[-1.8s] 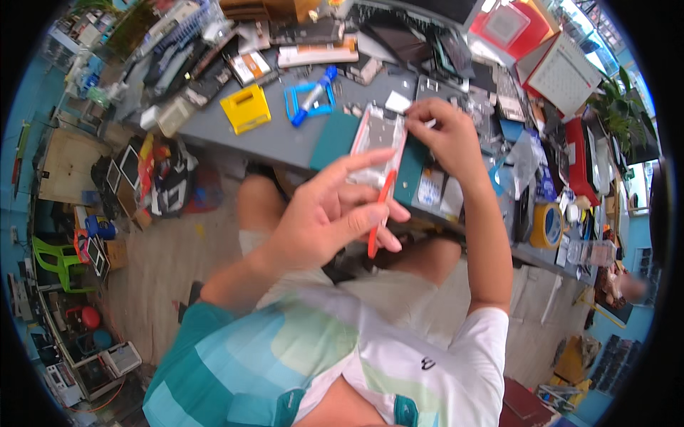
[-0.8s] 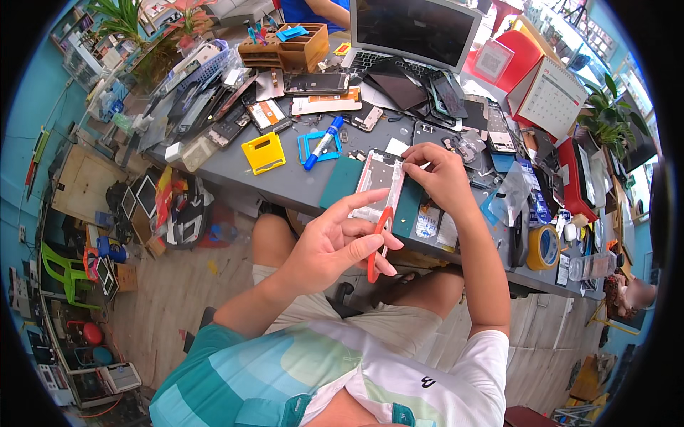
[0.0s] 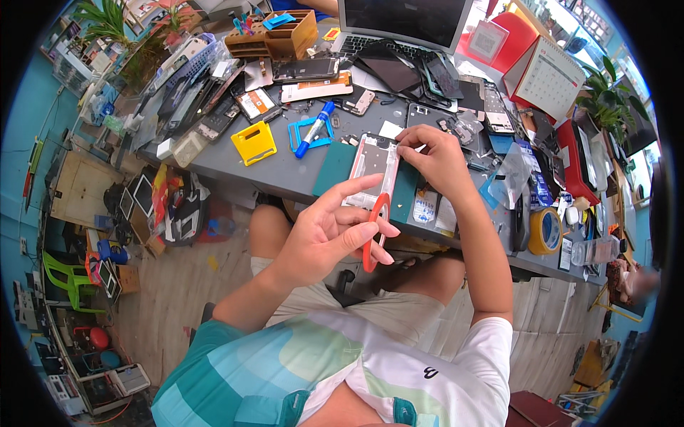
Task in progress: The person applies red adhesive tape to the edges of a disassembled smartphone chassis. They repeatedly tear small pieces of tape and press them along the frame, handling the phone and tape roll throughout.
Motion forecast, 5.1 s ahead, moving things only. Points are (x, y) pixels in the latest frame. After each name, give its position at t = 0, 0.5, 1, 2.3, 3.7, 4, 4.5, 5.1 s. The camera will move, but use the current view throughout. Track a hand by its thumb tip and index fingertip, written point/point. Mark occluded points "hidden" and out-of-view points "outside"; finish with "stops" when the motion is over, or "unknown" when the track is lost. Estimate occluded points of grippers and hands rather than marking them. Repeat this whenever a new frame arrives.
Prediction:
left hand: (371, 226)/(375, 178) (367, 226)/(371, 177) (368, 226)/(373, 178) (371, 228)/(376, 180) (384, 220)/(381, 176) (384, 213)/(381, 170) (384, 208)/(381, 169) (379, 247)/(381, 190)
right hand: (403, 150)/(405, 148) (403, 150)/(404, 147) (402, 149)/(403, 147) (400, 149)/(402, 139) (396, 171)/(402, 146) (396, 178)/(402, 152) (393, 181)/(401, 153) (394, 183)/(401, 160)

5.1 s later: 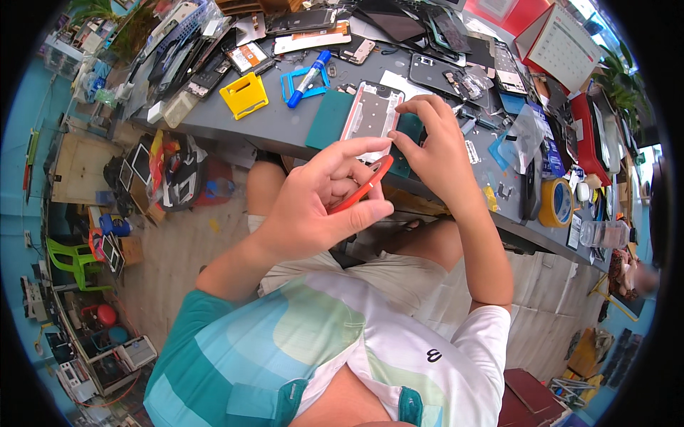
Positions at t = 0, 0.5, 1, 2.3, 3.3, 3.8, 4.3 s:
red tape roll: (361, 185) (358, 172) (357, 172) (331, 186) (346, 200) stops
left hand: (377, 202)/(380, 138) (365, 176)/(384, 149) (361, 167)/(379, 147) (343, 207)/(363, 188) (353, 215)/(371, 190) stops
right hand: (396, 135)/(404, 111) (404, 138)/(400, 115) (404, 138)/(401, 115) (405, 142)/(397, 120) (409, 154)/(397, 136) (407, 163)/(395, 140) (402, 180)/(393, 155)

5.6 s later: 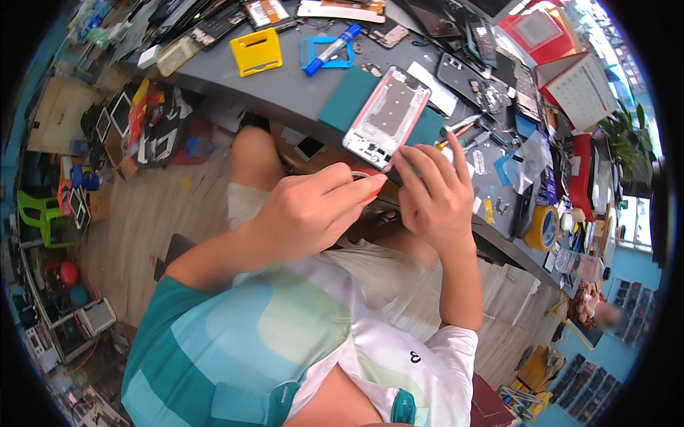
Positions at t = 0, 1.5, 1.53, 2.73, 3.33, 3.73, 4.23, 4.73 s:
red tape roll: (356, 186) (356, 178) (356, 177) (357, 173) (358, 172) (357, 177) stops
left hand: (354, 198)/(379, 177) (359, 184)/(374, 168) (360, 182)/(375, 165) (361, 182)/(375, 163) (362, 178)/(374, 157) (361, 177)/(373, 157) (360, 174)/(369, 157) (356, 170)/(368, 151)
right hand: (409, 181)/(401, 156) (410, 167)/(418, 156) (409, 165)/(416, 155) (402, 171)/(410, 162) (403, 169)/(412, 158) (400, 168)/(409, 156) stops

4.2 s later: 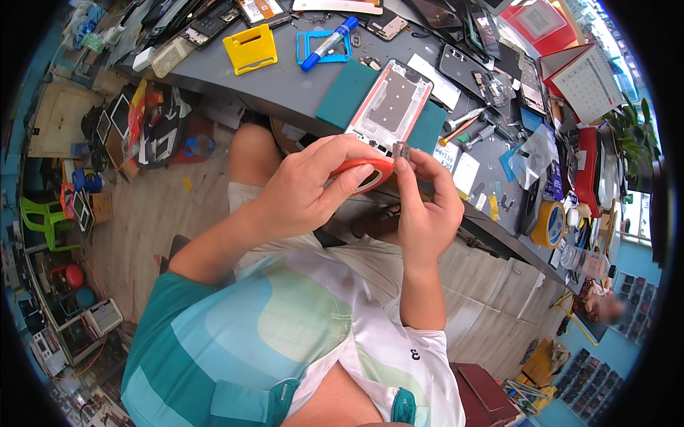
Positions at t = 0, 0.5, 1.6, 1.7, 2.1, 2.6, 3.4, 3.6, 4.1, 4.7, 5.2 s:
red tape roll: (358, 176) (357, 176) (353, 177) (354, 176) (354, 175) (355, 175) (354, 176) (352, 176) (352, 174) (336, 165) (339, 166)
small razor blade: (401, 153) (400, 154) (400, 154) (400, 156) (398, 153) (393, 146) (395, 148) (393, 151) (381, 142) hidden hidden
left hand: (362, 172)/(371, 154) (358, 168)/(370, 148) (352, 163)/(363, 147) (353, 162)/(364, 147) (351, 165)/(367, 149) (352, 165)/(370, 149) (353, 165)/(369, 150) (357, 164)/(371, 150) (355, 165)/(367, 146) (327, 139)/(339, 128) (328, 141)/(341, 129)
right hand: (400, 163)/(411, 153) (398, 163)/(410, 153) (396, 166)/(412, 154) (396, 168)/(412, 156) (403, 167)/(411, 150) (404, 159)/(406, 146) (407, 161)/(408, 149) (410, 163)/(409, 151) (397, 158)/(393, 142) (385, 160)/(383, 153) (373, 156)/(373, 150)

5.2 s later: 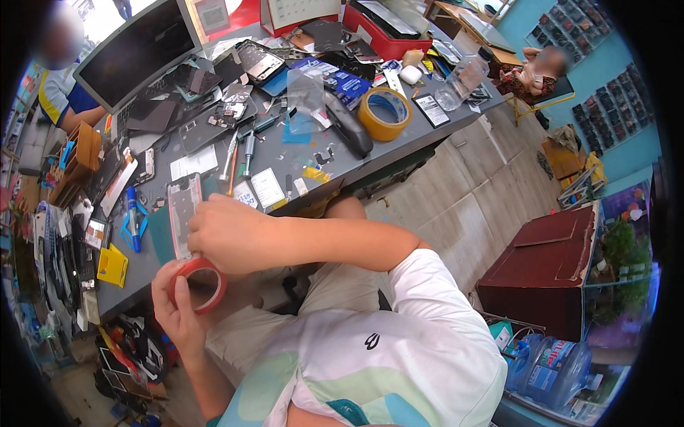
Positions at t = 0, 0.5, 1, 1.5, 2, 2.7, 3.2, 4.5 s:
red tape roll: (199, 285) (198, 286) (197, 286) (193, 295) (202, 292) (202, 281) (210, 291) (198, 302)
small razor blade: hidden (195, 251) (200, 250) (216, 222) (235, 199) hidden hidden hidden
left hand: (177, 282)/(177, 267) (187, 278)/(186, 264) (185, 279)/(184, 264) (192, 289)/(187, 275) (203, 287)/(198, 271) (209, 266)/(204, 263) (207, 265)/(204, 261) (193, 289)/(196, 278)
right hand: (209, 256)/(207, 252) (209, 246)/(201, 244) (213, 245)/(204, 241) (227, 219)/(215, 207) (242, 198)/(225, 192) (225, 251)/(212, 250) (220, 250)/(210, 247) (230, 256)/(212, 243)

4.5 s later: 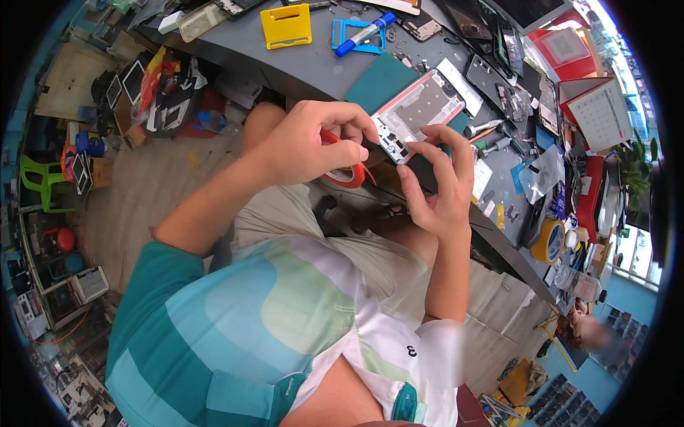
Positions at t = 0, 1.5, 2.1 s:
red tape roll: (341, 161) (352, 204) (315, 210)
left hand: (360, 151)/(366, 146) (377, 152)/(386, 171) (320, 193)/(329, 188)
right hand: (404, 171)/(415, 148) (412, 213)/(424, 199) (405, 219)/(411, 211)

